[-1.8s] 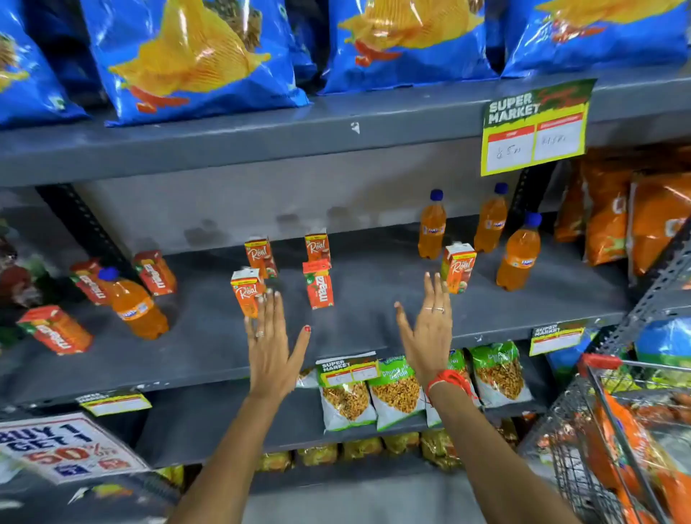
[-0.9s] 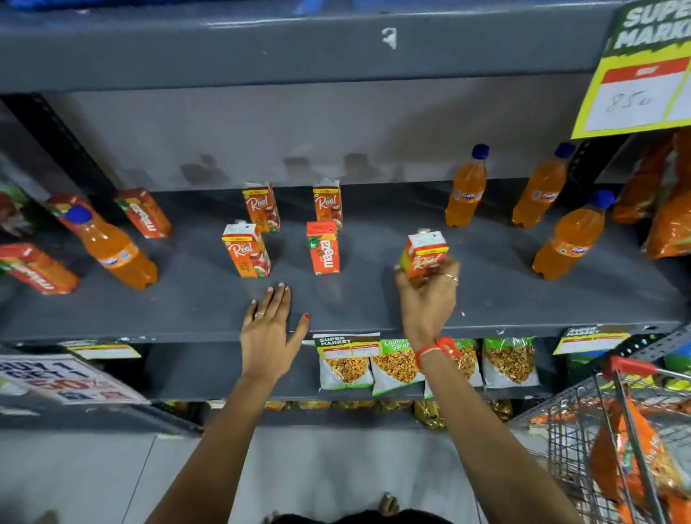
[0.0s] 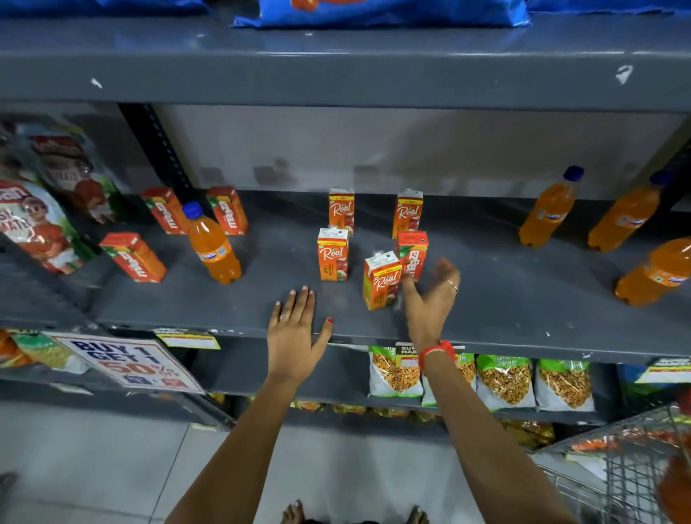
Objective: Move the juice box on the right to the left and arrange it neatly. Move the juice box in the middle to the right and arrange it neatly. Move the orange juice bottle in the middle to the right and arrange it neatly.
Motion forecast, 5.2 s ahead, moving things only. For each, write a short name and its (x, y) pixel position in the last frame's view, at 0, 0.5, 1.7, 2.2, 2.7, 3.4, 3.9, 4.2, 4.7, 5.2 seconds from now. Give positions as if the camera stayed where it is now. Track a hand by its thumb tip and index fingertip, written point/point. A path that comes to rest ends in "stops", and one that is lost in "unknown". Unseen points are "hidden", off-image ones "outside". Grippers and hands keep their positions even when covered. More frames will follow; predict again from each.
Real juice box: (381, 280) (381, 280) (381, 280) (381, 280) (381, 280) (381, 280) (381, 280) (381, 280) (381, 280) (408, 262)
red Maaza juice box: (412, 254) (422, 262) (262, 247) stops
orange Fanta bottle with blue cap: (213, 245) (213, 245) (213, 245) (213, 245) (225, 264) (480, 298) (583, 259) stops
left hand: (327, 319)/(309, 298) (326, 323)/(307, 301) (208, 319)/(207, 297) (210, 319)/(208, 298) (210, 319)/(207, 298) (366, 331)/(353, 307) (372, 330)/(351, 306) stops
right hand: (404, 272)/(435, 261) (412, 281)/(434, 265) (259, 263)/(276, 242) (207, 267)/(235, 239) (196, 265)/(231, 247) (460, 293)/(503, 283) (568, 258)/(605, 251) (564, 260)/(609, 251) (374, 303)/(405, 269) (392, 270)/(419, 258)

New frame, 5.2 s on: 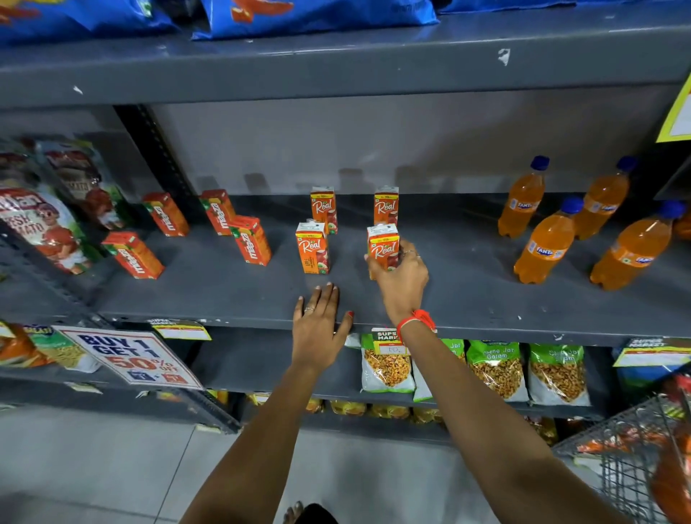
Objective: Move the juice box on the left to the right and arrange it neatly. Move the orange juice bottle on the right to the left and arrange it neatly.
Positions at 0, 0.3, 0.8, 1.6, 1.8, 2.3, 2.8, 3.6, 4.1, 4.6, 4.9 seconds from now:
red Maaza juice box: (250, 240) (250, 240) (250, 240) (227, 245) (204, 250) (198, 251) stops
orange Fanta bottle with blue cap: (547, 243) (547, 243) (547, 243) (547, 243) (547, 243) (547, 243) (547, 243) (536, 245) (530, 250) stops
left hand: (349, 312)/(334, 288) (349, 311)/(334, 287) (275, 315)/(255, 292) (199, 305)/(192, 290) (199, 305)/(190, 287) (203, 307)/(198, 291) (348, 319)/(346, 299) (526, 229)/(541, 240) (482, 257)/(492, 253) (373, 247)/(389, 245) (366, 248)/(387, 249)
right hand: (366, 255)/(393, 244) (377, 248)/(404, 240) (333, 277)/(352, 258) (220, 256)/(237, 237) (200, 261)/(215, 242) (221, 273)/(234, 249) (434, 278)/(449, 269) (527, 272)/(553, 245) (524, 285)/(548, 267) (401, 282)/(409, 242) (392, 286)/(399, 247)

